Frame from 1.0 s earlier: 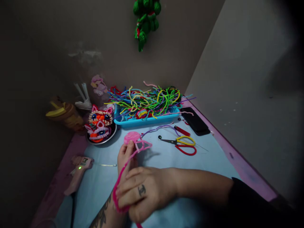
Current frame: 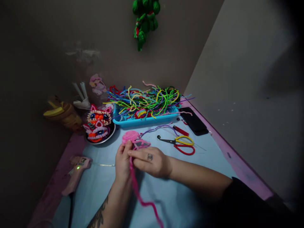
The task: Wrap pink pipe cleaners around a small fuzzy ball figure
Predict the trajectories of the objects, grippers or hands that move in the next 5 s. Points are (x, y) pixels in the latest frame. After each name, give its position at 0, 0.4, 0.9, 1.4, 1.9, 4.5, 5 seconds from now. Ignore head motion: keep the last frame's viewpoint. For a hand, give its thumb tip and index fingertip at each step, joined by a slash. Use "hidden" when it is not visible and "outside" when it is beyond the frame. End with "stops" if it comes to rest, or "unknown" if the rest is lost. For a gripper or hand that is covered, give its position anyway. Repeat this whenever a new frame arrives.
right hand: (138, 163)/(132, 163) (142, 143)/(141, 145) (140, 145)/(137, 139) (141, 140)/(140, 142) (140, 140)/(138, 142) (142, 142)/(139, 139) (143, 141)/(138, 140)

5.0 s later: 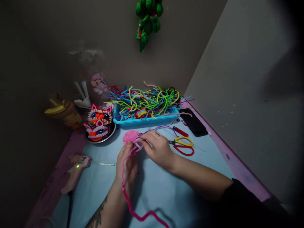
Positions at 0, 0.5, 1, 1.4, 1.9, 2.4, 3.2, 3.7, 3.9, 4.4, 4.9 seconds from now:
pink fuzzy pipe-cleaner ball figure with long tail: (132, 137) (131, 137) (130, 138) (133, 139) (131, 138) (133, 137) (135, 136) (140, 130) (136, 135) stops
left hand: (132, 140)/(134, 139) (132, 140)/(133, 139) (132, 141)/(133, 146) (135, 140)/(136, 139) (134, 141)/(135, 139) (134, 141)/(136, 139) (133, 141)/(135, 141) (135, 143)/(129, 141) (137, 142)/(126, 134) (133, 141)/(126, 134) (140, 144)/(128, 134)
right hand: (143, 140)/(138, 139) (137, 144)/(134, 143) (134, 162)/(127, 166) (152, 127)/(157, 126) (137, 143)/(139, 141) (138, 140)/(140, 142) (140, 138)/(141, 142) (145, 133)/(146, 136) (140, 140)/(141, 142) (140, 139)/(142, 139) (141, 136)/(145, 136)

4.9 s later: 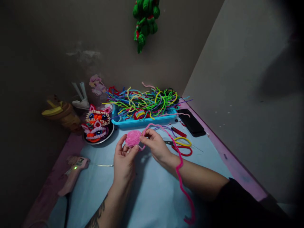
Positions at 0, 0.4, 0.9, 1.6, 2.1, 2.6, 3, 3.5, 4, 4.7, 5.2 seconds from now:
pink fuzzy pipe-cleaner ball figure with long tail: (133, 138) (123, 134) (129, 136) (128, 137) (129, 137) (137, 138) (141, 141) (144, 142) (147, 142) (148, 144) (145, 143)
left hand: (139, 145)/(127, 135) (125, 141)/(114, 133) (128, 142)/(122, 134) (127, 142)/(122, 134) (128, 143)/(124, 135) (135, 145)/(131, 134) (144, 147)/(134, 136) (145, 147)/(137, 137) (147, 149)/(145, 143) (147, 150)/(145, 145) (146, 149)/(142, 141)
right hand: (139, 137)/(143, 137) (155, 144)/(150, 141) (182, 122)/(194, 115) (184, 123)/(194, 113) (199, 125)/(199, 120) (168, 131)/(165, 130) (147, 152)/(148, 144) (151, 148)/(151, 147) (151, 148)/(148, 149) (153, 153)/(149, 152) (153, 148)/(153, 146)

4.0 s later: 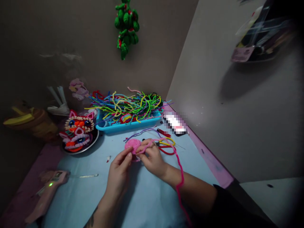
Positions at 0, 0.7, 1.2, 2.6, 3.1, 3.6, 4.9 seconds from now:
pink fuzzy pipe-cleaner ball figure with long tail: (133, 146) (134, 148) (132, 147) (137, 143) (135, 153) (136, 147) (137, 155)
right hand: (137, 152)/(134, 153) (139, 157)/(136, 155) (139, 151)/(139, 149) (142, 142)/(143, 148) (137, 155)/(138, 158) (141, 145)/(143, 150) (138, 152)/(140, 149)

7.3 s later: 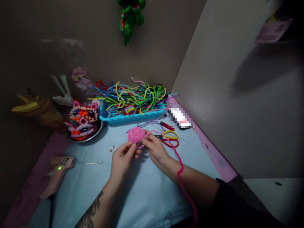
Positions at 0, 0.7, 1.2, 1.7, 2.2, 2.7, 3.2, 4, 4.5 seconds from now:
pink fuzzy pipe-cleaner ball figure with long tail: (136, 136) (135, 136) (135, 136) (141, 131) (143, 138) (141, 135) (141, 133) (137, 135) (136, 136)
left hand: (138, 144)/(137, 144) (137, 144)/(136, 146) (135, 142)/(134, 144) (134, 143)/(128, 143) (137, 148)/(132, 141) (136, 149)/(131, 138) (135, 146)/(127, 140) (138, 150)/(136, 146) (137, 148)/(120, 133)
right hand: (141, 138)/(143, 141) (141, 140)/(143, 143) (140, 141)/(142, 144) (147, 134)/(150, 136) (149, 142)/(147, 137) (145, 138)/(148, 140) (147, 137)/(147, 137) (142, 142)/(142, 140) (142, 143)/(141, 141)

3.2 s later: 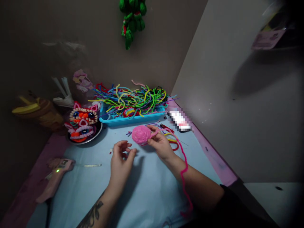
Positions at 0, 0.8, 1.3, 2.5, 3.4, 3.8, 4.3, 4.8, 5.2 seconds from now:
pink fuzzy pipe-cleaner ball figure with long tail: (141, 135) (137, 137) (136, 139) (139, 138) (113, 135) (84, 134) (99, 134) (103, 136) (110, 136)
left hand: (135, 148)/(127, 142) (138, 153)/(136, 149) (136, 150)/(120, 136) (138, 147)/(130, 142) (117, 139)/(109, 132) (88, 135)/(76, 132) (102, 136)/(94, 129) (105, 137)/(98, 130) (112, 139)/(106, 129)
right hand: (147, 140)/(147, 139) (142, 145)/(142, 143) (142, 146)/(141, 143) (143, 141)/(146, 144) (142, 139)/(140, 141) (152, 140)/(149, 141) (194, 139)/(191, 142) (199, 148)/(199, 150) (202, 126)/(204, 126)

